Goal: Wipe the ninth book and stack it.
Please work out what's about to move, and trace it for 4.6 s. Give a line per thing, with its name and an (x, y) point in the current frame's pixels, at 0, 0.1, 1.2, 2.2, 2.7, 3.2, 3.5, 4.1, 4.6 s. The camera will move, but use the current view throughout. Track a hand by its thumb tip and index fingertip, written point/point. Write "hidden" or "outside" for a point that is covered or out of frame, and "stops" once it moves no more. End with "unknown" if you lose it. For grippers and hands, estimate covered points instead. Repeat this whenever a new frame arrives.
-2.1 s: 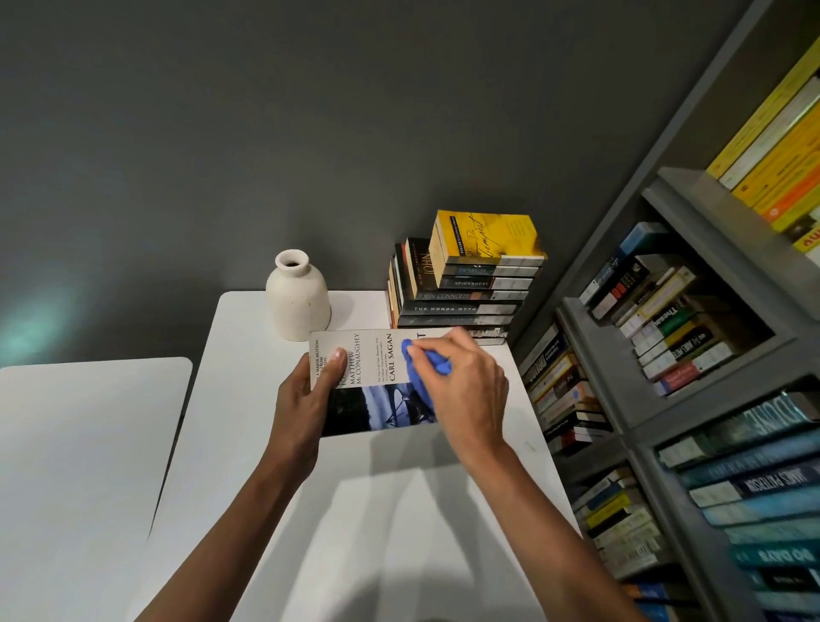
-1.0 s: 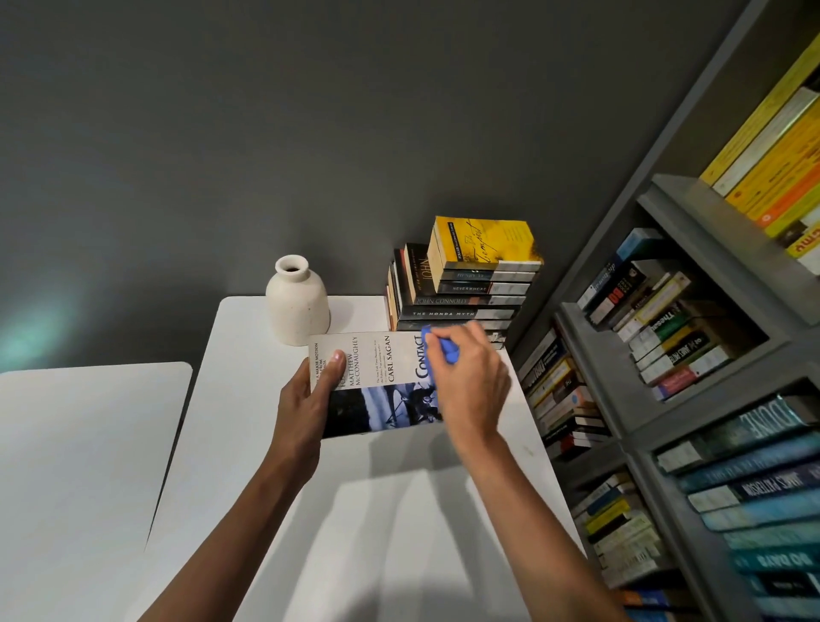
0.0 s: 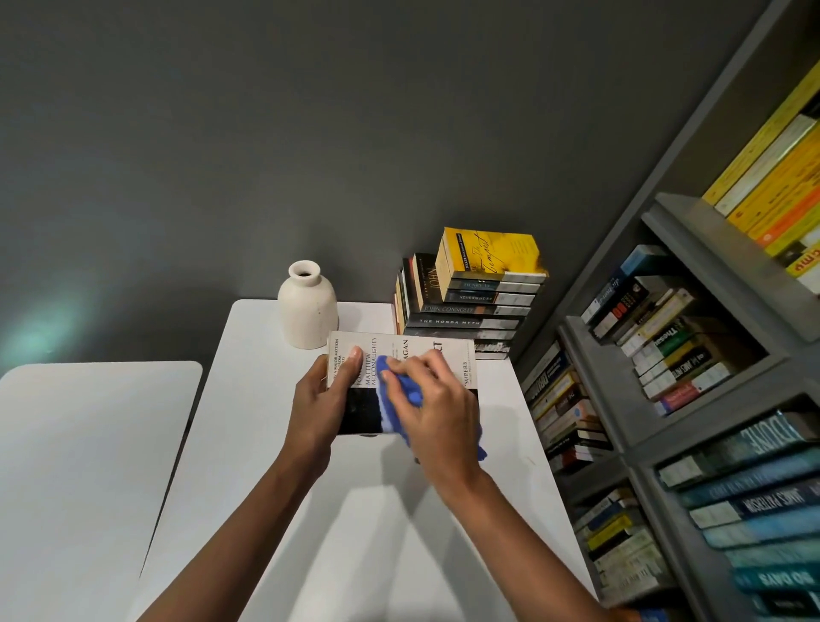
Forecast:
Contact paperback book: (402, 383) (398, 386) (404, 408) (404, 415) (398, 431) (400, 426) (399, 425) (392, 399) (391, 386)
blue rag: (398, 394) (439, 395) (454, 426) (426, 362) (409, 384) (408, 349) (405, 348) (408, 358) (393, 369)
left hand: (355, 350)/(365, 350) (352, 352)/(362, 351) (404, 391)/(390, 369) (395, 385)/(390, 365) (403, 408)/(401, 369) (411, 412)/(406, 368) (410, 407)/(404, 367) (374, 354)/(379, 343) (361, 343)/(358, 348)
right hand: (387, 369)/(392, 370) (431, 366)/(435, 369) (433, 354)/(452, 386) (413, 344)/(415, 337) (393, 368)/(390, 357) (392, 335)/(397, 327) (387, 332)/(393, 326) (397, 346)/(401, 341) (380, 358)/(387, 354)

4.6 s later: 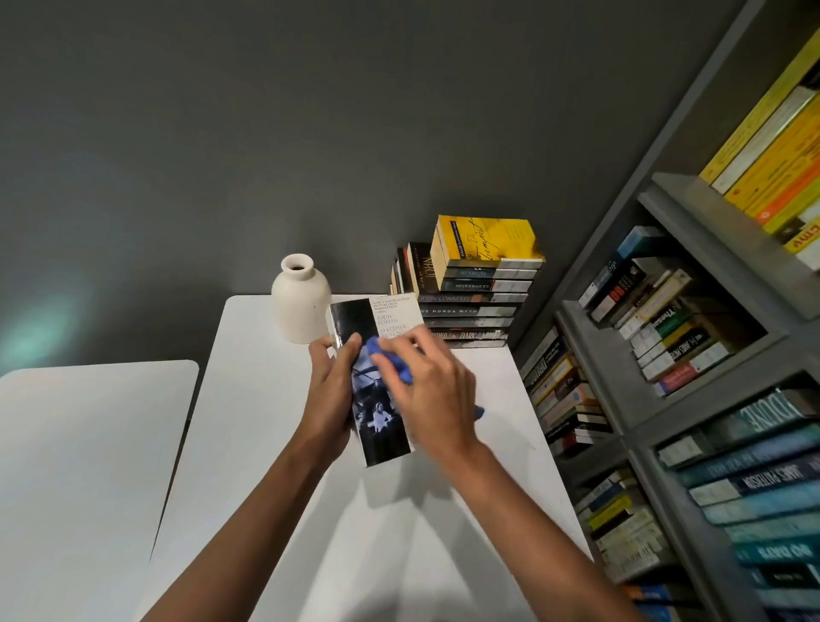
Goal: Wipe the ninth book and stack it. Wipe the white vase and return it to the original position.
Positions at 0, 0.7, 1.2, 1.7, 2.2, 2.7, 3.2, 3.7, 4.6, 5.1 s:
Contact paperback book: (389, 378) (399, 349) (412, 363) (406, 369) (441, 331) (496, 225) (489, 223) (494, 232) stops
blue rag: (391, 362) (482, 430) (481, 362) (467, 368) (541, 402) (574, 292) (579, 284) (575, 293) (570, 302) (493, 358)
left hand: (358, 336)/(354, 342) (352, 353)/(360, 348) (375, 358)/(375, 347) (368, 362)/(365, 349) (404, 308)/(411, 313) (468, 224)/(440, 226) (458, 221)/(443, 221) (470, 260)/(448, 206) (460, 255)/(456, 211) (391, 295)/(383, 283)
right hand: (377, 351)/(384, 347) (461, 362)/(468, 357) (483, 347)/(490, 350) (453, 347)/(467, 349) (509, 325)/(496, 332) (557, 215)/(563, 240) (542, 229)/(548, 242) (544, 256)/(551, 245) (549, 265)/(557, 259) (460, 314)/(462, 315)

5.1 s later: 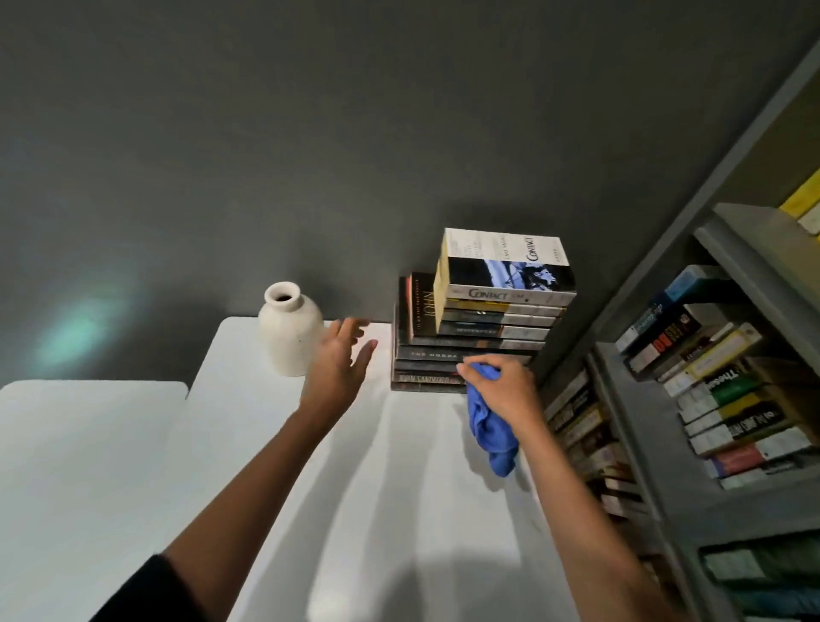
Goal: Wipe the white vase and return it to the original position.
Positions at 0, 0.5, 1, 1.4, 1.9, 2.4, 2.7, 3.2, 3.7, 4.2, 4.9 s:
blue rag: (491, 423) (329, 429) (319, 431) (337, 418) (336, 500) (326, 433) (355, 480) (335, 432) (279, 425) (301, 492) (297, 468)
white ceramic vase: (291, 332) (295, 333) (295, 338) (273, 340) (266, 434) (295, 469) (293, 470) (298, 468) (288, 457) (273, 442) (276, 444)
left hand: (373, 341)/(367, 326) (273, 309)/(275, 299) (264, 312)/(273, 305) (227, 286)/(230, 301) (177, 354)/(216, 347) (204, 371)/(230, 406) (228, 360)/(250, 398) (232, 355)/(248, 396) (219, 354)/(204, 398) (195, 344)/(171, 395) (189, 352)/(182, 400)
right hand: (455, 366)/(460, 365) (308, 375)/(313, 373) (313, 374)/(314, 371) (337, 353)/(341, 354) (321, 433)/(322, 427) (288, 392)/(275, 376) (323, 429)/(315, 409) (296, 383)/(292, 365) (250, 400)/(243, 381) (282, 474)/(282, 448) (272, 450)/(276, 426)

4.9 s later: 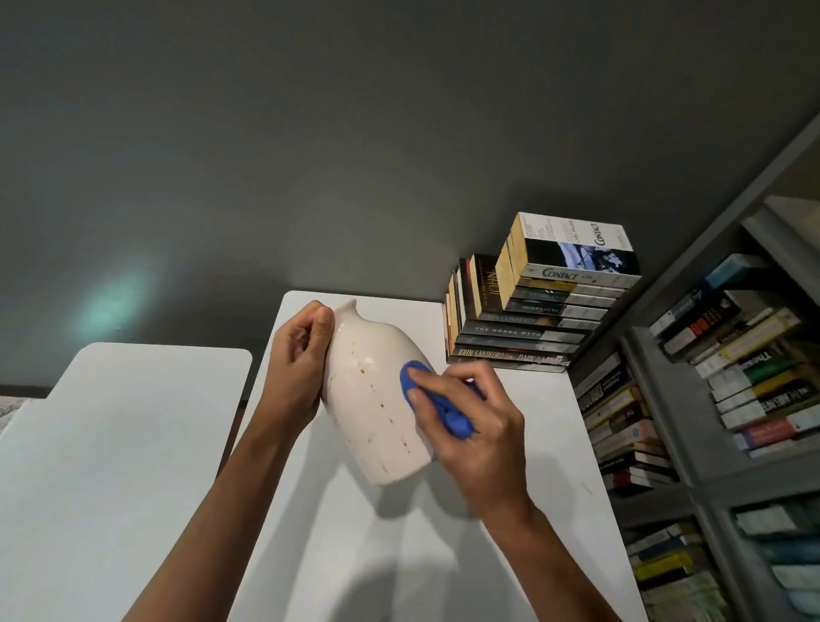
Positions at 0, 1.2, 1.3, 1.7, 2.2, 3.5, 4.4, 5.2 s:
blue rag: (439, 400) (448, 464) (473, 432) (414, 391) (436, 387) (431, 376) (452, 381) (419, 383)
white ceramic vase: (381, 394) (387, 387) (381, 374) (366, 368) (368, 378) (387, 395) (396, 409) (393, 408)
left hand: (331, 305)/(321, 347) (367, 293)/(364, 308) (349, 288)/(358, 303) (328, 293)/(323, 297) (341, 299)/(354, 307) (402, 316)/(375, 321) (417, 322)/(399, 323) (416, 311)/(405, 321)
right hand: (418, 385)/(418, 367) (460, 362)/(430, 374) (475, 351)/(458, 360) (388, 391)/(390, 357) (417, 364)/(411, 338) (413, 352)/(418, 323) (432, 344)/(423, 329) (402, 364)/(391, 343)

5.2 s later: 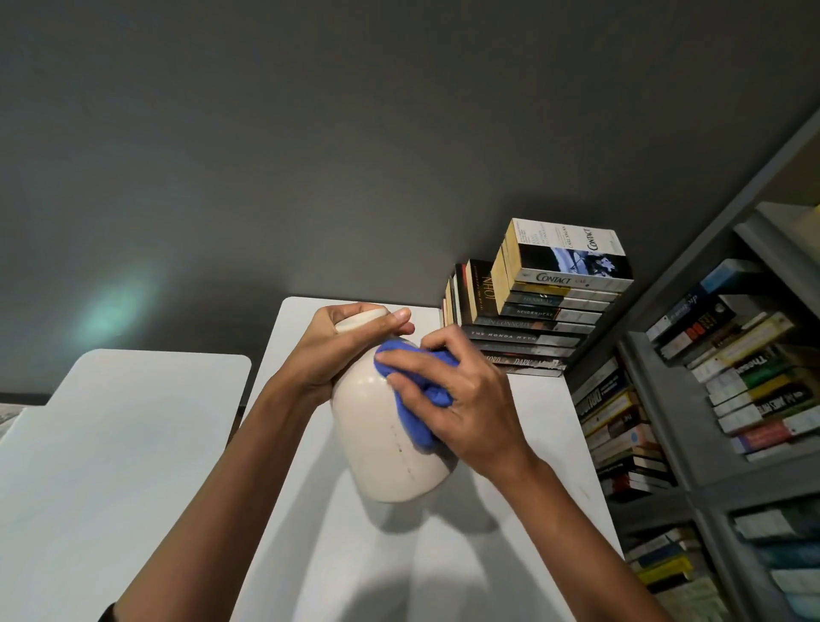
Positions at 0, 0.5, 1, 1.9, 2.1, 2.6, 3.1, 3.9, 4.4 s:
blue rag: (415, 387) (426, 370) (405, 407) (437, 403) (405, 419) (437, 434) (464, 401) (466, 420) (426, 408)
white ceramic vase: (389, 413) (387, 424) (383, 417) (376, 403) (374, 398) (384, 387) (388, 394) (393, 395) (386, 378)
left hand: (412, 317)/(401, 327) (404, 313)/(397, 348) (396, 303)/(397, 334) (369, 288)/(367, 321) (363, 280)/(368, 317) (339, 273)/(351, 319) (344, 290)/(353, 328) (367, 300)/(368, 326) (378, 302)/(370, 316)
right hand: (398, 368)/(387, 348) (407, 355)/(396, 335) (387, 406)/(367, 391) (413, 397)/(400, 379) (375, 430)/(365, 413) (417, 419)/(414, 399) (451, 375)/(444, 362) (453, 386)/(449, 372) (417, 387)/(416, 366)

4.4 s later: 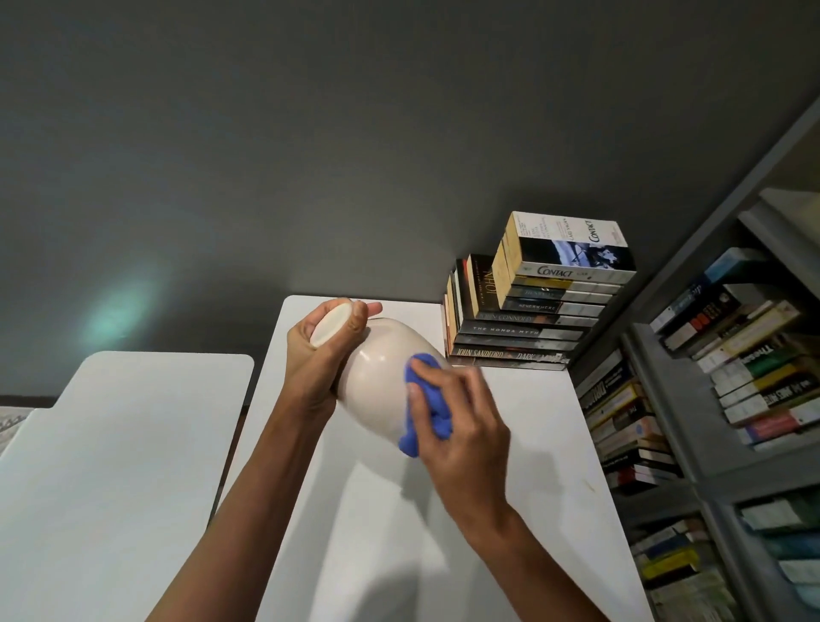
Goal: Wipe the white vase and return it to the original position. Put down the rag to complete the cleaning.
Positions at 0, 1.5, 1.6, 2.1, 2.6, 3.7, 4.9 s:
blue rag: (427, 404) (457, 474) (439, 488) (384, 457) (393, 385) (397, 377) (411, 387)
white ceramic vase: (386, 375) (336, 378) (338, 372) (336, 350) (356, 297) (380, 301) (377, 308)
left hand: (376, 298)/(369, 313) (337, 325)/(328, 302) (339, 327)/(326, 296) (352, 301)/(335, 290) (370, 276)/(356, 246) (394, 294)/(390, 263) (402, 391)/(426, 402)
right hand: (417, 383)/(416, 362) (423, 381)/(412, 425) (405, 398)/(389, 436) (374, 386)/(361, 410) (364, 343)/(384, 339) (378, 335)/(393, 338) (403, 375)/(416, 345)

